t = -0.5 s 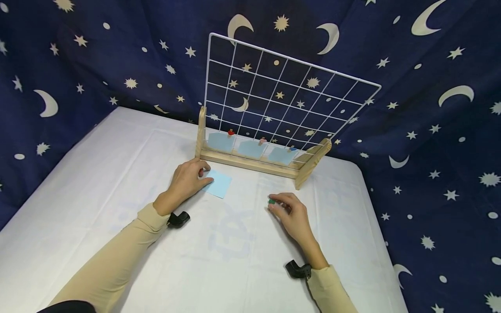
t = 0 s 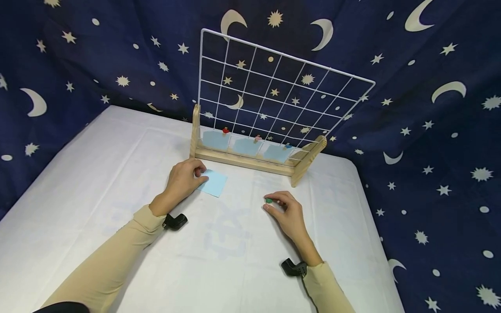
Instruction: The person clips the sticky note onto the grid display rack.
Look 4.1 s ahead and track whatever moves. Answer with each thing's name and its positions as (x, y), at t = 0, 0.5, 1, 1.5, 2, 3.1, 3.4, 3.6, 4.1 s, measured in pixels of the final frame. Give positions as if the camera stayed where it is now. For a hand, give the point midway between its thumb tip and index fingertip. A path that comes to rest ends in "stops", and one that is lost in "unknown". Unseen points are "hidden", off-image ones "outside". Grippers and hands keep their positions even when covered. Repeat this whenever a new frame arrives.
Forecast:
light blue sticky note: (214, 183) (213, 184) (213, 184) (212, 184) (211, 184) (213, 175) (215, 170) (218, 167) (228, 154)
small wooden clip with green top: (269, 202) (269, 202) (266, 203) (265, 206) (265, 208) (267, 193) (266, 181) (267, 175) (267, 153)
left hand: (213, 175) (213, 175) (212, 174) (212, 175) (211, 174) (213, 165) (215, 161) (218, 157) (228, 145)
right hand: (273, 202) (274, 203) (275, 204) (274, 207) (273, 209) (278, 193) (277, 181) (278, 174) (280, 152)

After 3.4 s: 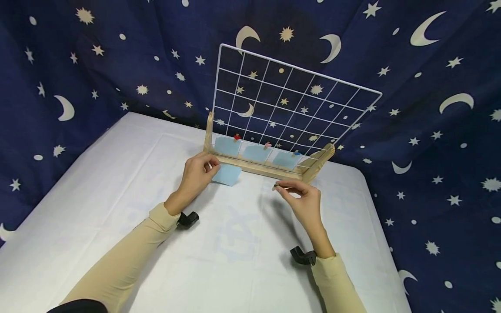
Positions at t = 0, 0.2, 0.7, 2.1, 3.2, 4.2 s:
light blue sticky note: (226, 174) (229, 171) (239, 158) (259, 131) stops
small wooden clip with green top: (276, 186) (276, 179) (277, 158) (278, 123) (274, 121) (274, 119)
left hand: (226, 166) (229, 162) (239, 150) (258, 121) stops
right hand: (287, 186) (288, 179) (290, 157) (290, 118) (284, 114) (283, 116)

